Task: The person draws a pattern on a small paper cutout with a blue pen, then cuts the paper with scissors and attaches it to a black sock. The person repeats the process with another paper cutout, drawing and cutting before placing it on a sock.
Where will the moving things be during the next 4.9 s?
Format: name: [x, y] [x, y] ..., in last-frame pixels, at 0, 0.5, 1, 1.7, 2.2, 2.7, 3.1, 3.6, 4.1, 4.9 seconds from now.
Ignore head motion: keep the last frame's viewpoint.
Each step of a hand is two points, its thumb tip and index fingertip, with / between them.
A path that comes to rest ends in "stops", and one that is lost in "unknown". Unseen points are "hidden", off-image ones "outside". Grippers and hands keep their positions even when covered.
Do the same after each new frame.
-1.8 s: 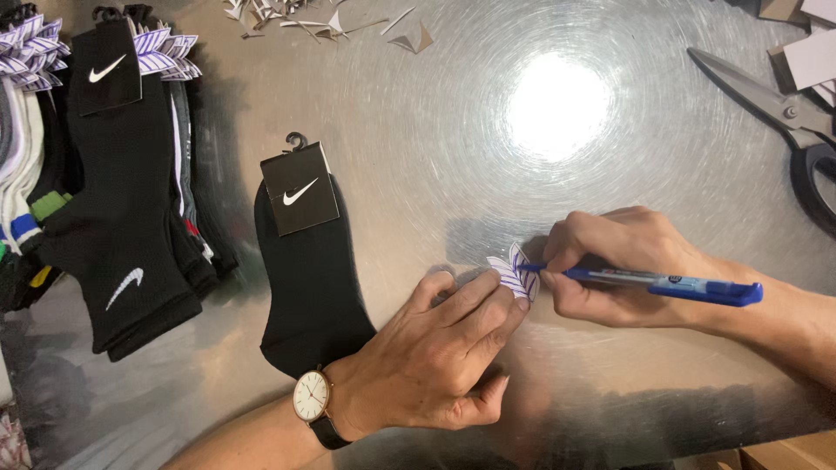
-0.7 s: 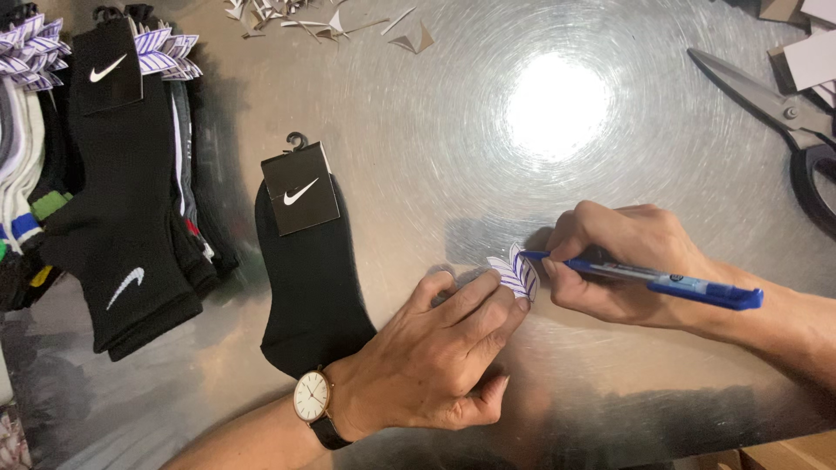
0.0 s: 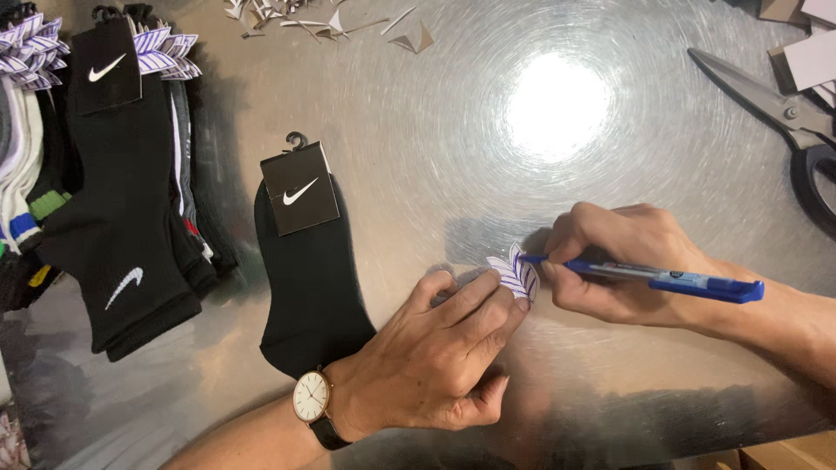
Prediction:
blue pen: [643, 275] [641, 280] [645, 261] [643, 256] [644, 257] [634, 255] [640, 255] [646, 253] [657, 244] [644, 276]
right hand: [545, 277]/[569, 264] [551, 295]/[570, 284] [557, 287]/[578, 278] [550, 286]/[572, 273] [554, 282]/[572, 271] [552, 279]/[563, 264] [553, 280]/[567, 268] [552, 284]/[573, 274] [563, 268]/[583, 265] [547, 287]/[570, 270]

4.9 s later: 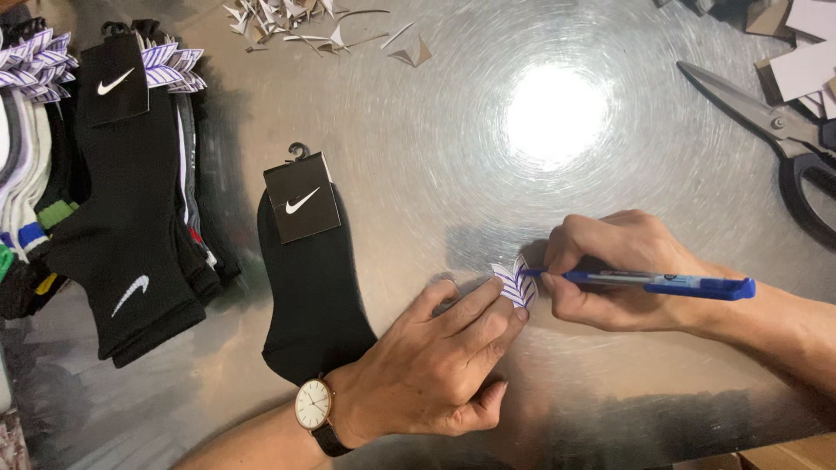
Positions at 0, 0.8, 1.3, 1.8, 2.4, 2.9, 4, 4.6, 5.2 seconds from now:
blue pen: [639, 281] [636, 269] [638, 280] [641, 278] [641, 281] [648, 273] [636, 243] [641, 245] [639, 252]
right hand: [545, 293]/[567, 275] [548, 294]/[566, 276] [546, 297]/[566, 282] [544, 282]/[568, 268] [540, 279]/[568, 269] [546, 260]/[573, 255] [551, 266]/[569, 255] [550, 270]/[572, 261] [549, 272]/[572, 265]

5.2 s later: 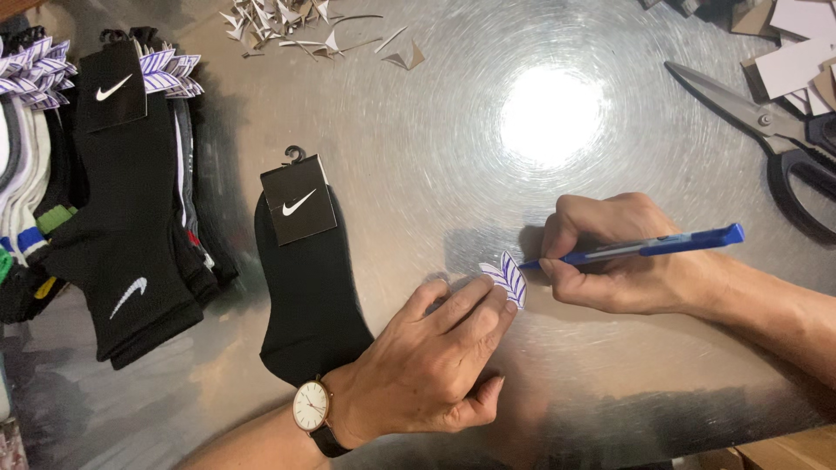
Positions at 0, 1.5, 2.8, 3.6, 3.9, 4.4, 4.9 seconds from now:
blue pen: [631, 251] [631, 269] [631, 269] [635, 251] stops
right hand: [542, 272]/[565, 265] [551, 293]/[570, 284] [553, 301]/[572, 290] [556, 281]/[572, 275] [547, 280]/[562, 268] [542, 280]/[558, 266] [541, 263]/[557, 254]

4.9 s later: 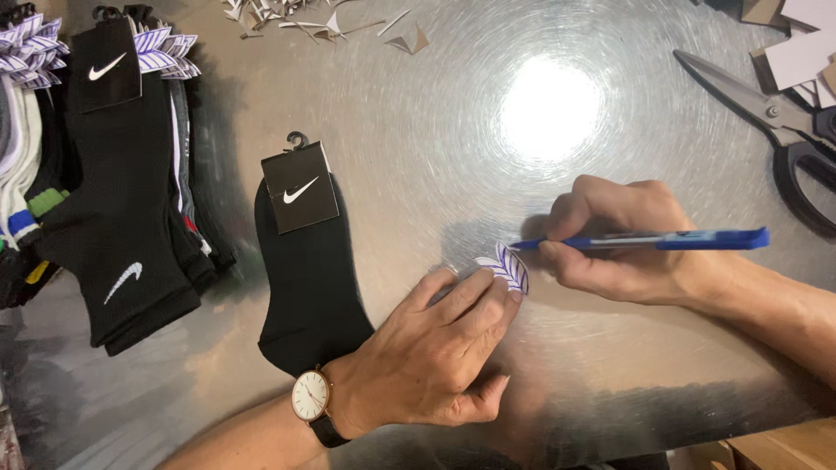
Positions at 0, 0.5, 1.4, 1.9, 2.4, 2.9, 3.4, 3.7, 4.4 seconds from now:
blue pen: [639, 242] [627, 259] [649, 224] [633, 247] stops
right hand: [548, 253]/[564, 245] [538, 280]/[558, 262] [562, 245]/[576, 233] [554, 278]/[567, 264] [552, 270]/[567, 258] [552, 269]/[566, 256] [542, 264]/[561, 248] stops

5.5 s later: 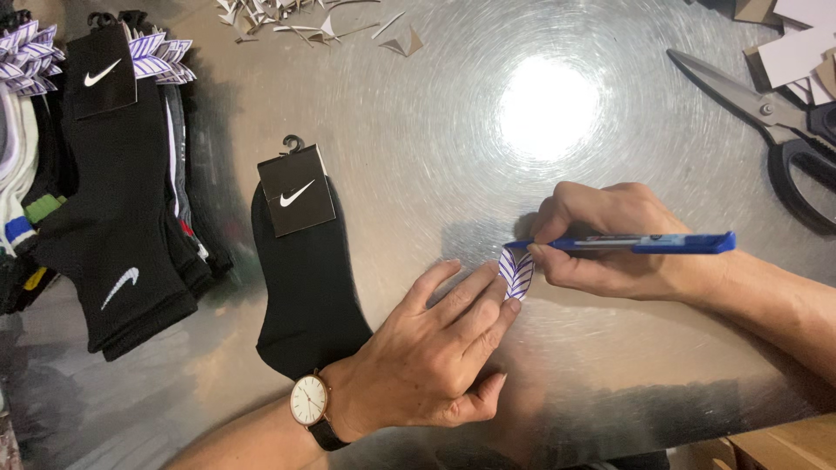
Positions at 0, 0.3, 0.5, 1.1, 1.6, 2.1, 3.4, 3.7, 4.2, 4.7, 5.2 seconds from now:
blue pen: [620, 244] [624, 241] [621, 244] [619, 248] [613, 268] [614, 270] [613, 267] [611, 269] [611, 270] [616, 269] [641, 220]
left hand: [496, 377]/[508, 307] [493, 377]/[504, 303] [494, 379]/[501, 302] [493, 378]/[498, 308] [494, 379]/[498, 309] [489, 377]/[502, 301] [484, 373]/[498, 300] [484, 373]/[497, 300] [464, 364]/[489, 323] [462, 370]/[490, 319] [463, 370]/[500, 297]
right hand: [537, 264]/[554, 247] [541, 252]/[561, 240] [533, 255]/[552, 241] [531, 256]/[550, 242] [529, 286]/[548, 272] [529, 283]/[549, 265] [533, 291]/[548, 277] [532, 295]/[548, 281] [535, 302]/[552, 288] [539, 301]/[555, 291] [558, 257]/[573, 253]

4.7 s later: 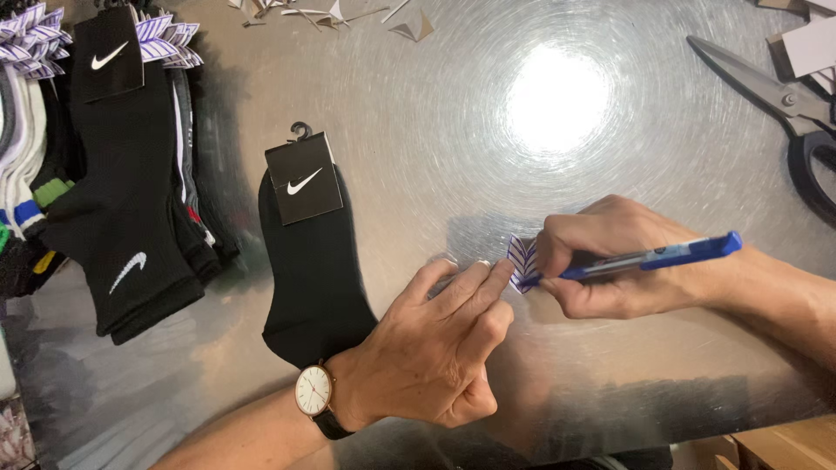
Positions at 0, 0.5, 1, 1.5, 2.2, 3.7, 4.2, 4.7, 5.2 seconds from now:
blue pen: [631, 262] [660, 213] [643, 260] [643, 257] [646, 254] [647, 256] [641, 249] [649, 216] [545, 145]
leaf-shaped paper cutout with blue stripes: [524, 262] [526, 267] [517, 263] [516, 261] [516, 263] [516, 261] [515, 259] [515, 263] [501, 280]
left hand: [470, 361]/[500, 311] [470, 361]/[510, 289] [472, 364]/[511, 289] [472, 363]/[510, 292] [472, 364]/[509, 291] [473, 361]/[505, 300] [472, 361]/[508, 289] [476, 364]/[509, 291] [461, 334]/[480, 288]
right hand: [550, 293]/[567, 283] [571, 249]/[587, 245] [566, 290]/[579, 281] [555, 291]/[573, 282] [559, 284]/[576, 274] [561, 282]/[574, 272] [553, 276]/[569, 264] [551, 204]/[576, 184] [520, 279]/[498, 259]

